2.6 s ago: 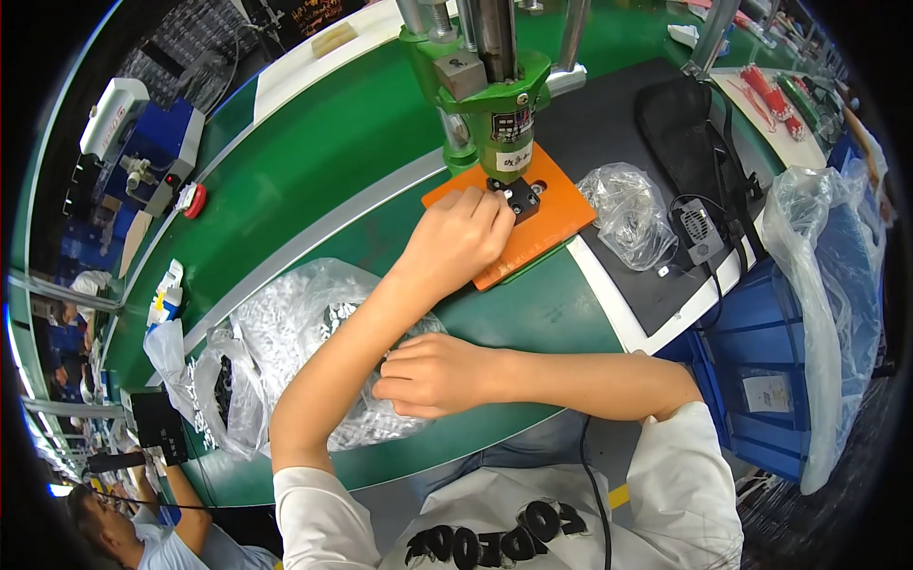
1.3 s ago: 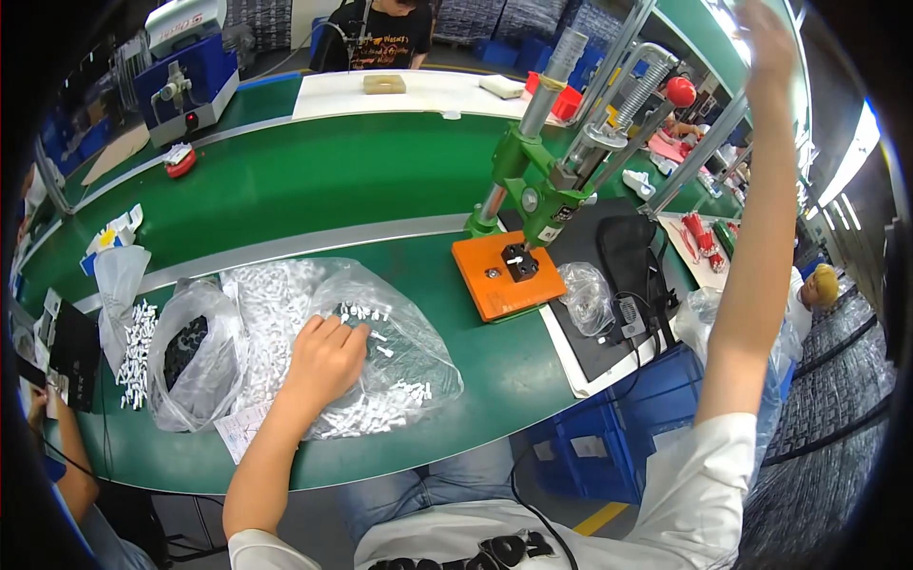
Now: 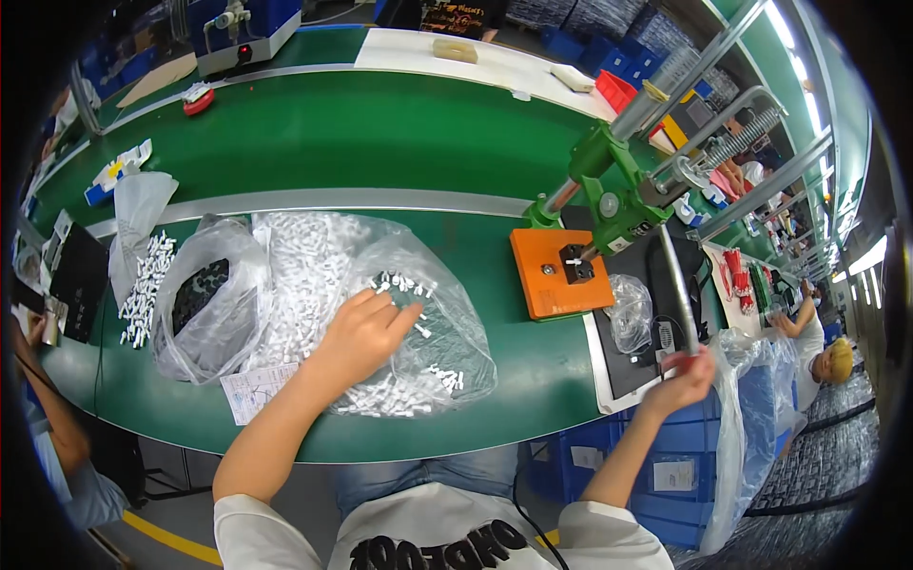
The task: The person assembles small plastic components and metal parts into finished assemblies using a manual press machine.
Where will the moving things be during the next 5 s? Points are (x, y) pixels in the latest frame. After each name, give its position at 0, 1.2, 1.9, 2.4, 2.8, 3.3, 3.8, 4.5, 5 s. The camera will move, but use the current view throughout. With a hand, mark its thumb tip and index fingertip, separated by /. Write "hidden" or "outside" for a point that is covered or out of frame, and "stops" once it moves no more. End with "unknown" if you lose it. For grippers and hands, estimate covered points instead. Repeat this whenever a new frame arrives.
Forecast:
small white plastic assembly: (573, 262) (583, 259) (170, 262) hidden hidden hidden hidden hidden hidden
metal press lever with red knob: (679, 299) (740, 169) (740, 169) (740, 169) (740, 169) (740, 169) (740, 169) hidden hidden
small white plastic part: hidden hidden hidden hidden (424, 319) (413, 314) (411, 317) (449, 318) (445, 299)
left hand: (396, 326)/(413, 309) (414, 340)/(424, 326) (435, 323)/(448, 307) (433, 332)/(434, 330) (424, 326)/(421, 318) (406, 320)/(405, 311) (402, 326)/(402, 319) (435, 334)/(432, 325) (440, 314)/(430, 306)
right hand: (705, 354)/(695, 343) (578, 262)/(584, 258) (165, 271)/(162, 261) (374, 279)/(371, 269) (510, 320)/(507, 314) (617, 329)/(613, 326) (627, 324)/(630, 323) (520, 336)/(513, 313) (460, 303)/(452, 282)

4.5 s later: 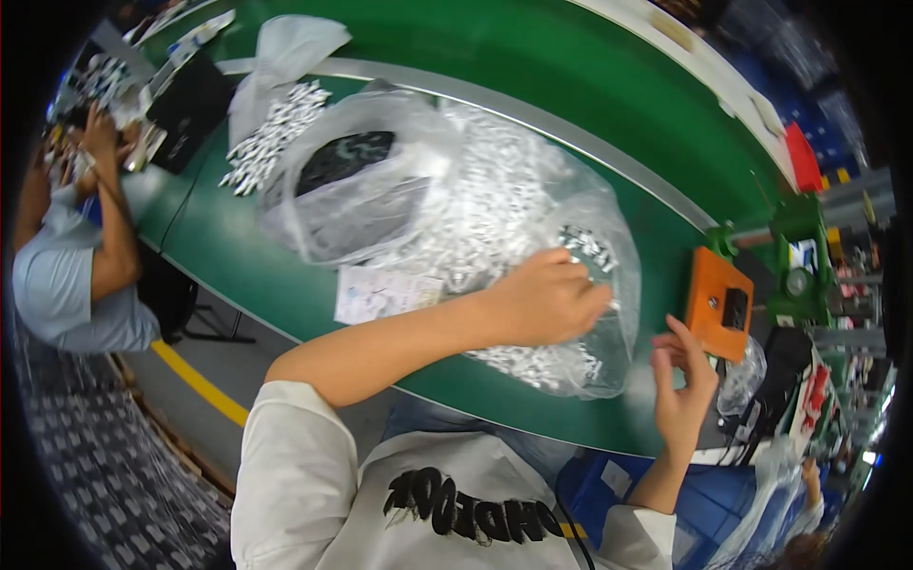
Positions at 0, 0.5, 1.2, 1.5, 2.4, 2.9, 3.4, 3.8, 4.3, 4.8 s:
small white plastic part: (612, 302) (621, 282) hidden hidden (594, 289) (592, 292) (592, 295) (593, 296) stops
left hand: (589, 310)/(593, 300) (609, 295)/(603, 281) (590, 292)/(584, 282) (593, 279)/(599, 265) (582, 296)/(585, 284) (580, 300)/(583, 288) (577, 302)/(584, 289) (576, 301)/(590, 286) (584, 309)/(587, 292) (586, 303)/(601, 290)
right hand: (662, 352)/(668, 327) (634, 294)/(635, 269) (333, 179)/(331, 168) (387, 171)/(388, 145) (606, 305)/(608, 285) (599, 309)/(602, 291) (595, 308)/(596, 292) (598, 311)/(598, 299) (601, 308)/(602, 297) (606, 312)/(605, 301)

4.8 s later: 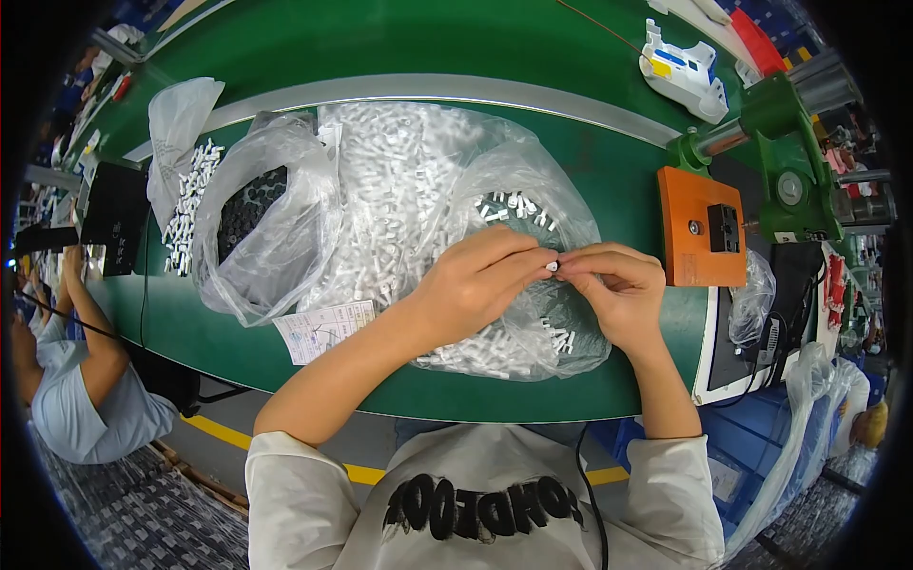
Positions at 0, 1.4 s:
small white plastic part: (552, 265) (530, 255)
left hand: (539, 273)/(549, 256) (522, 265)/(533, 248)
right hand: (568, 275)/(562, 264) (740, 302)/(741, 307)

